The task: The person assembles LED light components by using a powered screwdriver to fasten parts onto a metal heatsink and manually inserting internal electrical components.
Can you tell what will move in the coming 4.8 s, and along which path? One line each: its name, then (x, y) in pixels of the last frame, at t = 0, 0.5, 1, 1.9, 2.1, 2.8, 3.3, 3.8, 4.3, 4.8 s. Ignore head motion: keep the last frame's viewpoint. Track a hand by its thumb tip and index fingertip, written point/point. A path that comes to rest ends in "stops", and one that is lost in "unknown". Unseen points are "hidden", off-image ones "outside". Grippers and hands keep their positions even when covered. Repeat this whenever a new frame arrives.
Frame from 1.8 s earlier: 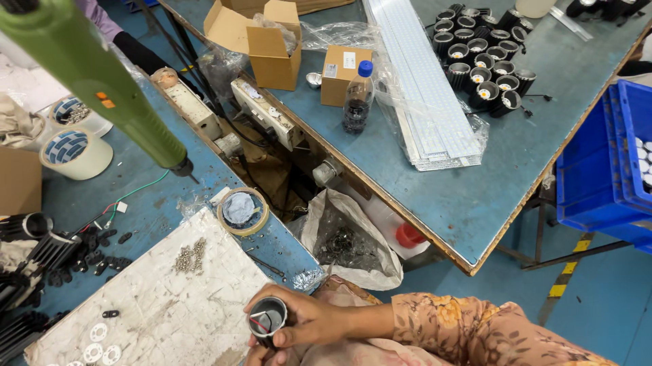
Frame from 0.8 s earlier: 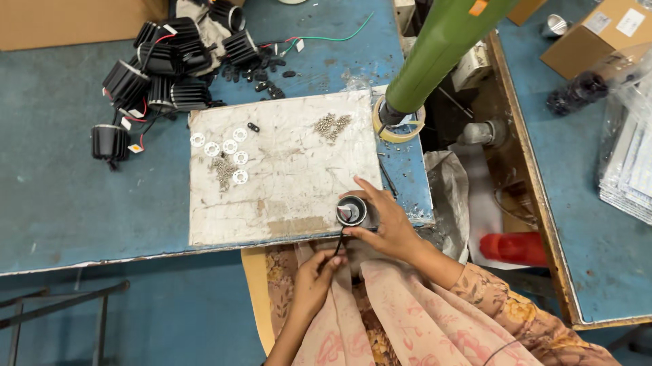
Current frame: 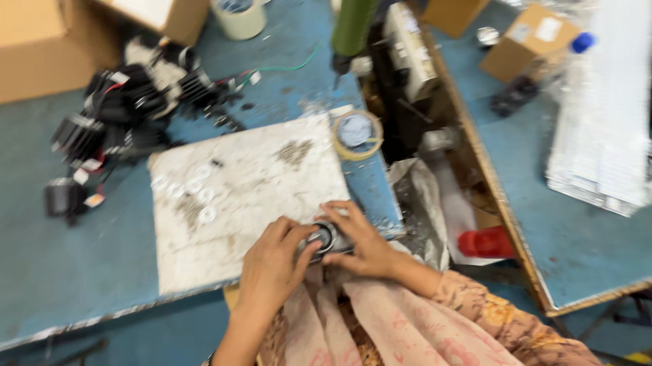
black finned heatsink with wired LED chip: (322, 238) (324, 245) (319, 245) (330, 228) (330, 230) (335, 240) (336, 242) (348, 226) (350, 226) (351, 231)
left hand: (317, 247)/(313, 233) (314, 249)/(320, 237) (314, 251)/(323, 244) (322, 238)/(328, 228) (323, 237)/(328, 230) (321, 252)/(326, 242) (321, 251)/(330, 236) (344, 257)/(348, 256) (343, 252)/(346, 254) (344, 253)/(337, 243)
right hand: (325, 263)/(322, 206) (326, 268)/(327, 213) (327, 267)/(324, 215) (323, 250)/(324, 211) (325, 251)/(324, 211) (325, 261)/(324, 223) (324, 265)/(326, 226) (345, 247)/(346, 194) (343, 252)/(342, 201) (346, 261)/(341, 207)

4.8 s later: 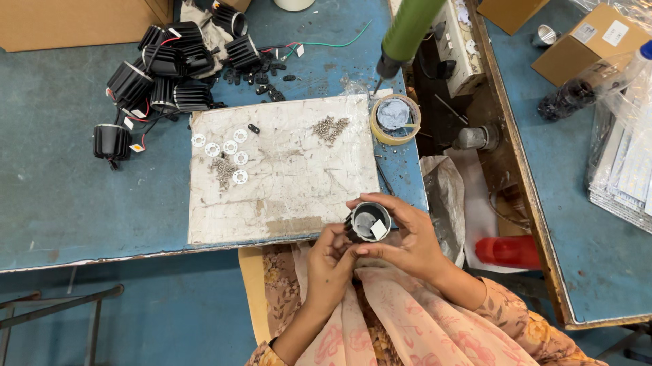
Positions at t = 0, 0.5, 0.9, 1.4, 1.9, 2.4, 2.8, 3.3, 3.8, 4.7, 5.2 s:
black finned heatsink with wired LED chip: (368, 223) (362, 214) (359, 217) (361, 219) (352, 210) (346, 209) (343, 212) (338, 216) (335, 223) (338, 212) (333, 215)
white plastic LED holder ring: (240, 177) (240, 177) (240, 177) (240, 177) (240, 177) (240, 177) (240, 177) (240, 177) (240, 177) (226, 187) (273, 195)
left hand: (358, 244)/(351, 234) (361, 250)/(357, 234) (356, 247)/(364, 244) (350, 246)/(355, 242) (351, 241)/(358, 238) (347, 260)/(350, 251) (352, 251)/(357, 248) (318, 264)/(311, 271) (338, 266)/(333, 274) (233, 190)/(221, 180) (288, 194)/(279, 189)
right hand: (360, 252)/(361, 197) (358, 230)/(358, 194) (356, 233)/(355, 190) (350, 233)/(361, 200) (349, 229)/(353, 183) (337, 230)/(349, 182) (335, 230)/(347, 186) (329, 228)/(343, 186) (329, 235)/(340, 196) (339, 228)/(358, 181) (368, 216)/(377, 188)

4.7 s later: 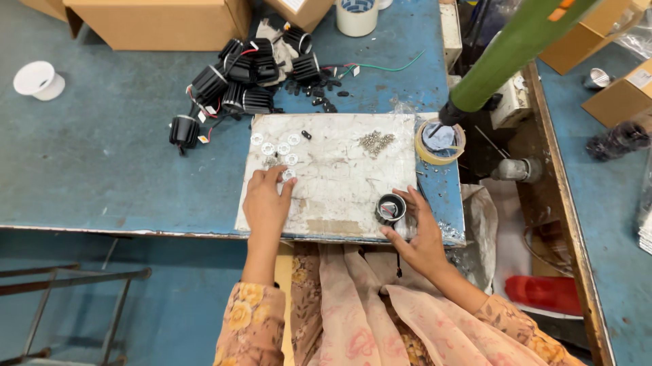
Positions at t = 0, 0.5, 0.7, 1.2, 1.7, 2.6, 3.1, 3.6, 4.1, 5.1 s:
black finned heatsink with wired LED chip: (390, 209) (385, 211) (385, 211) (385, 211) (388, 204) (393, 210) (406, 216) (405, 234) (413, 256) (418, 262)
white plastic LED holder ring: (288, 175) (338, 184) (391, 212) (346, 203) hidden hidden (342, 236) hidden hidden hidden
left hand: (293, 180)/(284, 169) (344, 189)/(336, 182) (373, 211)/(374, 201) (356, 201)/(358, 195) (391, 205)/(390, 200) (382, 210)/(389, 206) (379, 231)/(376, 217) (384, 251)/(376, 251) (380, 252)/(376, 249) (388, 262)/(397, 254)
right hand: (385, 229)/(411, 186) (415, 222)/(427, 197) (411, 216)/(417, 200) (404, 204)/(405, 194) (399, 212)/(401, 201) (385, 228)/(397, 194) (395, 235)/(417, 201) (398, 260)/(415, 213) (404, 271)/(427, 234) (407, 276)/(433, 233)

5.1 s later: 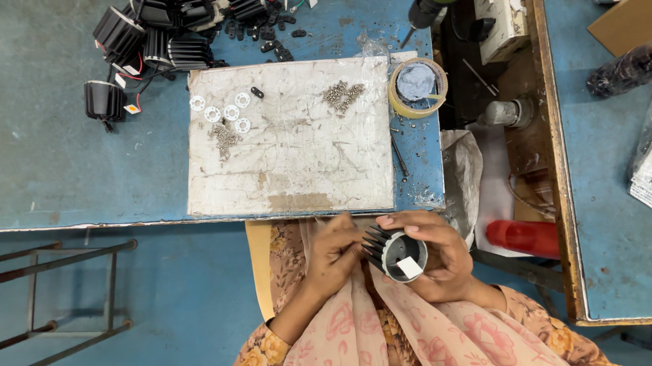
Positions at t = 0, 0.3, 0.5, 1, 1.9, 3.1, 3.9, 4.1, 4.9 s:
black finned heatsink with wired LED chip: (396, 254) (405, 243) (399, 254) (399, 250) (378, 194) (359, 187) stops
white plastic LED holder ring: hidden hidden (349, 256) (349, 261) hidden (336, 193) hidden hidden hidden
left hand: (366, 248)/(375, 238) (373, 250)/(377, 244) (376, 255)/(375, 255) (375, 257)/(375, 254) (324, 224)/(323, 212) (357, 188)/(348, 175) (364, 187)/(362, 173) (364, 190)/(357, 180) (355, 187)/(351, 185)
right hand: (384, 273)/(411, 230) (387, 271)/(423, 211) (383, 276)/(399, 226) (379, 276)/(396, 218) (371, 223)/(384, 169) (368, 192)/(369, 186) (376, 187)/(379, 176) stops

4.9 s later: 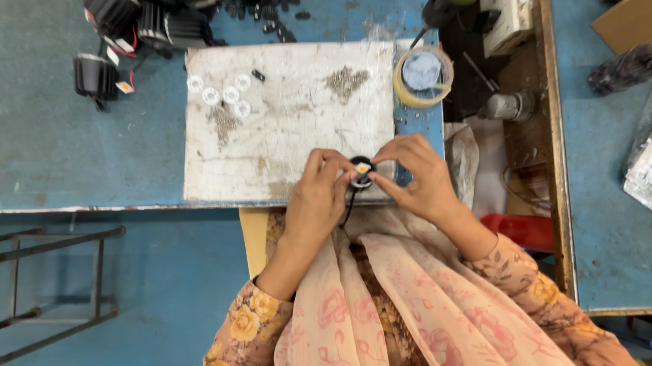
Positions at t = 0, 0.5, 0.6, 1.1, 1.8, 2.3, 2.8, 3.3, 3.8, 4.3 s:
white plastic LED holder ring: hidden hidden hidden hidden (312, 160) (336, 169) (321, 159) (324, 176) (365, 193) (366, 179)
left hand: (352, 172)/(349, 169) (357, 179)/(356, 172) (360, 181)/(360, 173) (355, 178)/(357, 168) (291, 165)/(309, 142) (328, 175)/(333, 158) (311, 171)/(311, 154) (323, 175)/(320, 169) (357, 196)/(358, 196) (359, 184)/(355, 180)

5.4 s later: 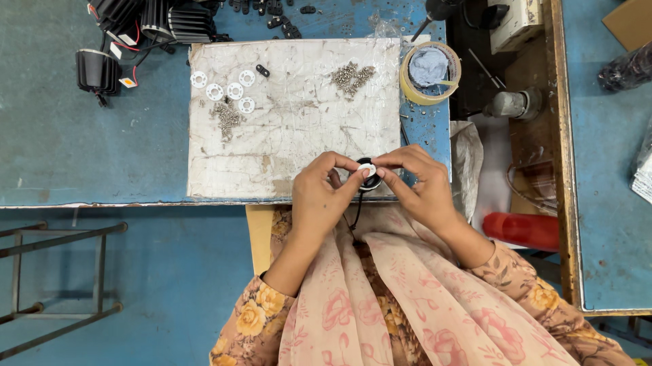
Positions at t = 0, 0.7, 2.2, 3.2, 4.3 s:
white plastic LED holder ring: (367, 170) (371, 184) (371, 193) stops
left hand: (364, 172)/(354, 170) (363, 187)/(360, 183) (363, 192)/(361, 190) (360, 194)/(360, 192) (359, 194)/(359, 195)
right hand: (380, 172)/(378, 161) (382, 185)/(382, 175) (376, 196)/(380, 188) stops

